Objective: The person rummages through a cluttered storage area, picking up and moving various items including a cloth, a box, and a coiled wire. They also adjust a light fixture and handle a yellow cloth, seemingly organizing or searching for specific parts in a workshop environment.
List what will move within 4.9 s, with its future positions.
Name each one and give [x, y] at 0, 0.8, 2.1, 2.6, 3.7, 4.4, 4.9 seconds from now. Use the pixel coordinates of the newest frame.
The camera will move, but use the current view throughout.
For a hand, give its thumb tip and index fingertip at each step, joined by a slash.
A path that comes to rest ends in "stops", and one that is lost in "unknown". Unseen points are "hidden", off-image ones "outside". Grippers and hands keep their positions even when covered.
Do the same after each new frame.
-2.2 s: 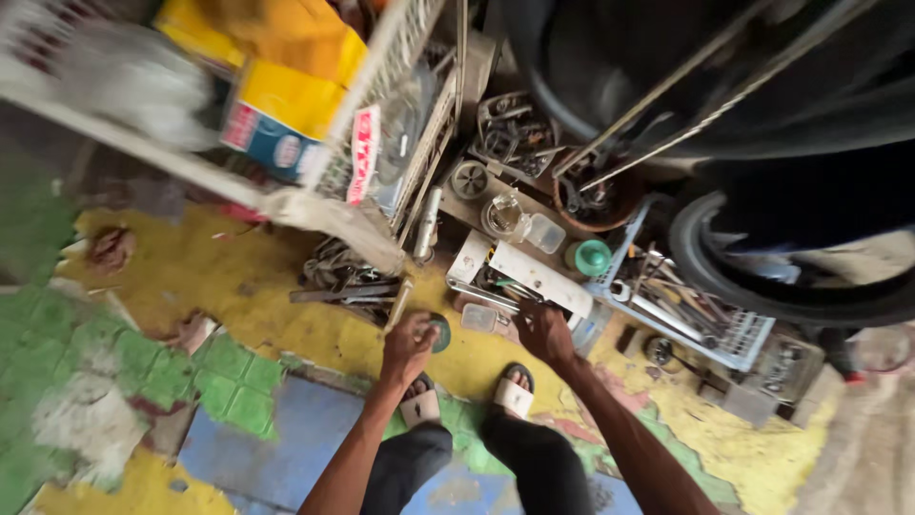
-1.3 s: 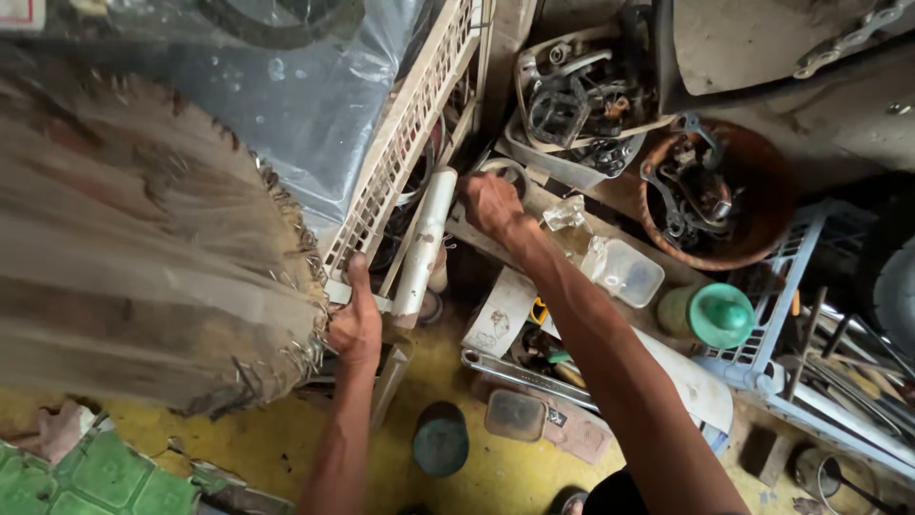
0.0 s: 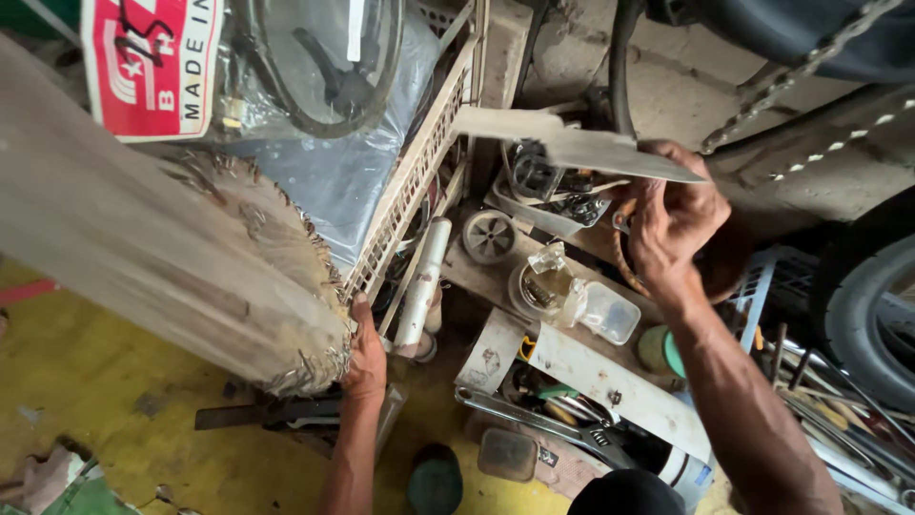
blue and white cut sign sheet: [579, 146] [538, 125] [702, 211] [753, 197] [708, 235] stops
plastic-wrapped bundle of spokes: [186, 257] [180, 227] [208, 329] stops
left hand: [365, 304]/[353, 294] [309, 361]/[238, 357] [337, 328]/[337, 333] [353, 352]/[352, 349] [344, 305]/[335, 293] [323, 323]/[312, 304] [300, 317]/[289, 296]
right hand: [646, 166]/[650, 146] [605, 177]/[624, 161] [780, 206]/[773, 212] [821, 185]/[814, 194] [526, 269]/[517, 259] [436, 233]/[439, 237] [430, 202]/[423, 224]

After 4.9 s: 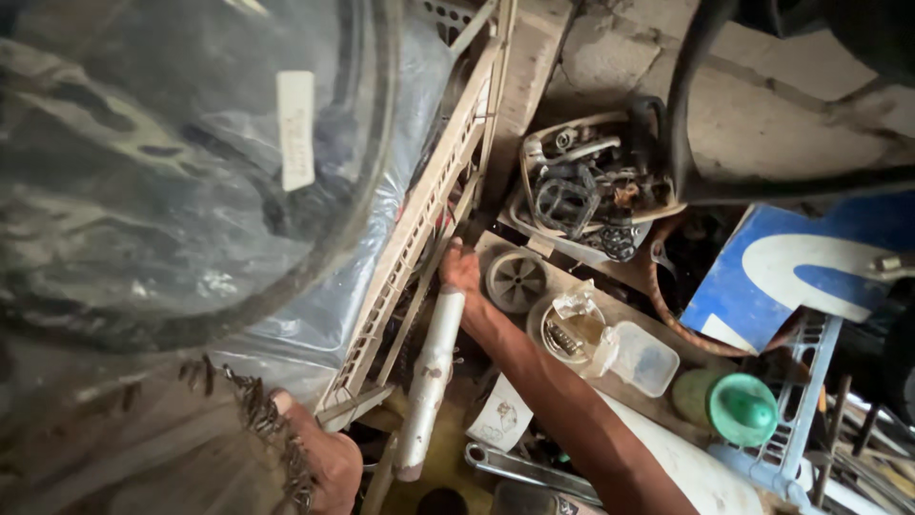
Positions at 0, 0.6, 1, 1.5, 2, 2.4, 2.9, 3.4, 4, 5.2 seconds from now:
small plastic spoked wheel: [516, 279] [516, 279] [516, 279] [513, 287] [499, 252] [480, 292] [611, 149] [618, 166] stops
small clear bag of metal parts: [575, 326] [575, 326] [575, 326] [575, 326] [575, 326] [575, 326] [575, 326] [575, 326] [583, 310] [561, 315]
plastic-wrapped bundle of spokes: [157, 451] [157, 451] [157, 451] [157, 451] [157, 451] [157, 451] [157, 451] [157, 451] [157, 451] [304, 469]
left hand: [291, 413]/[275, 390] [288, 419]/[272, 388] [287, 414]/[269, 381] [297, 415]/[279, 379] [296, 432]/[279, 393] [299, 428]/[277, 387] [279, 406]/[275, 371] [300, 405]/[291, 384] [316, 399]/[303, 387] [313, 372]/[245, 363]
right hand: [447, 227]/[438, 249] [454, 260]/[454, 252] [443, 251]/[440, 252] [512, 332]/[514, 255] [502, 288]/[496, 222] [479, 298]/[473, 240] [579, 193]/[612, 124] [565, 350]/[572, 288] [565, 338]/[566, 283] [545, 360]/[559, 262]

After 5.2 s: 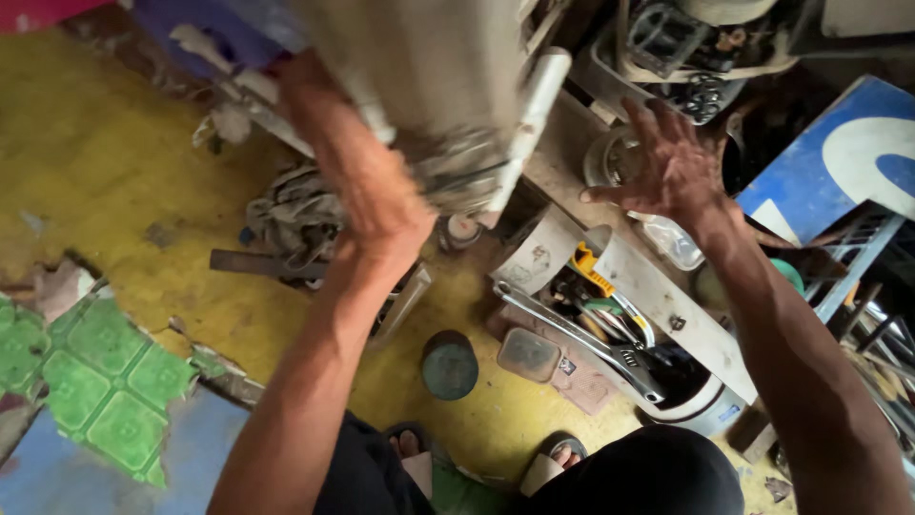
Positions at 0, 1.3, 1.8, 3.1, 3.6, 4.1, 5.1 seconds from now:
white T-shaped metal pipe stand: [526, 132] [587, 315] [617, 370] [687, 257] [710, 251] [664, 162] [530, 130]
plastic-wrapped bundle of spokes: [429, 93] hidden hidden hidden hidden hidden [447, 178]
left hand: [392, 103]/[329, 70] [512, 47]/[501, 15] [494, 55]/[487, 5] unknown
right hand: [589, 203]/[632, 99] [529, 293]/[526, 260] [555, 347]/[544, 315] [617, 250]/[611, 279] [627, 246]/[628, 263] [577, 149]/[585, 124] [496, 151]/[519, 125]

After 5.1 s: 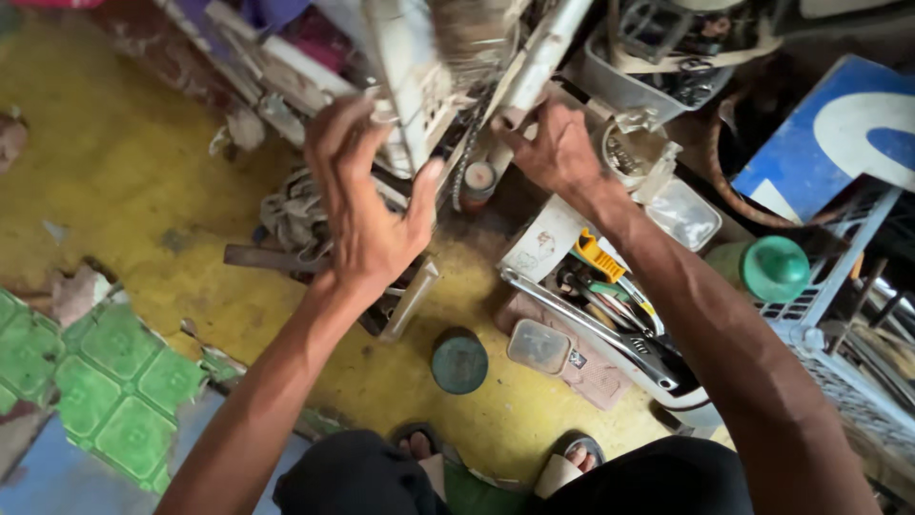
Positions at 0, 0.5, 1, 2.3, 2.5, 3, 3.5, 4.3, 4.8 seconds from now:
dirty gray-brown rag: [296, 215] [296, 215] [296, 215] [286, 219] [281, 212] [279, 223] [378, 255] [371, 252] [354, 234]
left hand: [438, 158]/[384, 116] [457, 256]/[439, 234] [397, 292]/[399, 265] [255, 208]/[277, 206] [244, 193]/[260, 179] [306, 228]/[303, 191] [348, 254]/[312, 212] [318, 221]/[340, 208] [293, 188]/[307, 188]
right hand: [499, 125]/[521, 101] [518, 160]/[532, 154] [496, 266]/[495, 250] [316, 246]/[302, 229] [331, 265]/[305, 237] [296, 252]/[292, 189] [378, 202]/[378, 194] [356, 216]/[368, 224] [381, 283]/[353, 262]

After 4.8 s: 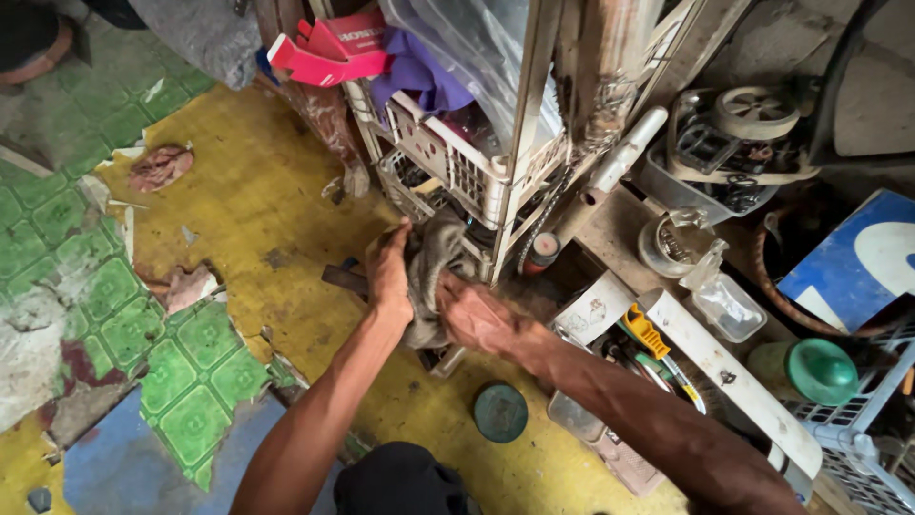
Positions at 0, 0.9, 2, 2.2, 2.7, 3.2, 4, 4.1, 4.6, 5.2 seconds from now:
dirty gray-brown rag: [433, 272] [431, 252] [449, 283] [407, 264] [411, 224] [376, 200] hidden hidden hidden hidden
left hand: [404, 222]/[412, 225] [409, 252]/[427, 240] [307, 252]/[401, 234] [322, 240]/[392, 238] [273, 205]/[372, 175] [95, 197]/[295, 144] unknown
right hand: [455, 312]/[438, 288] [437, 263]/[450, 237] [445, 237]/[443, 236] [392, 280]/[401, 266] [387, 225]/[394, 215] [353, 89]/[368, 125] unknown

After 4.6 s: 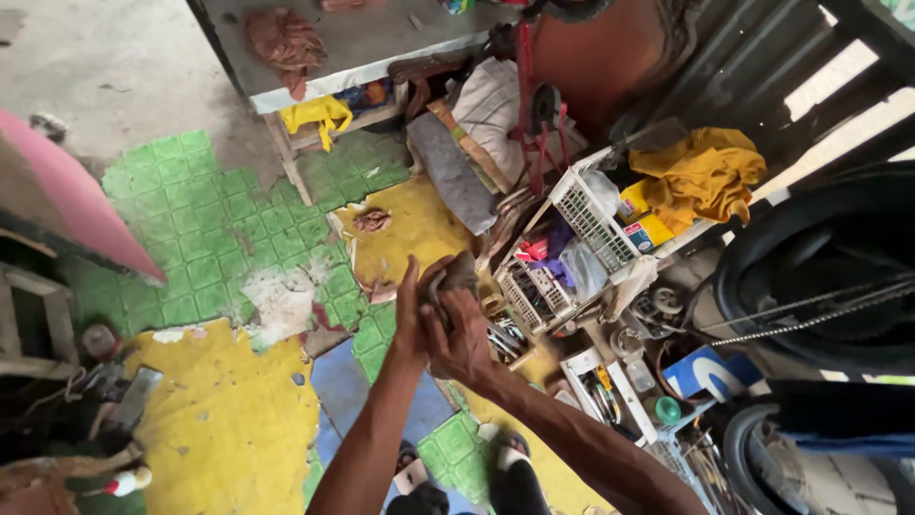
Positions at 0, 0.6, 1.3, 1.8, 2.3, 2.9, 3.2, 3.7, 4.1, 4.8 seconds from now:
dirty gray-brown rag: [449, 282] [442, 221] [443, 131] [378, 138] [420, 141] [436, 102] [438, 101] [411, 94] [412, 121] [444, 175]
left hand: [413, 253]/[455, 257] [398, 180]/[442, 189] [382, 62]/[442, 111] [369, 43]/[397, 62] [427, 106]/[452, 127] [412, 95]/[440, 111] [411, 84]/[429, 97] [409, 71]/[430, 78] [424, 82]/[435, 100] [446, 163]/[454, 177]
right hand: [430, 305]/[438, 295] [422, 196]/[423, 173] [474, 89]/[462, 109] [383, 104]/[390, 113] [423, 90]/[437, 93] [420, 109]/[430, 109] [412, 117]/[416, 112] [423, 124]/[417, 101] [403, 119]/[408, 103] [448, 149]/[451, 147]

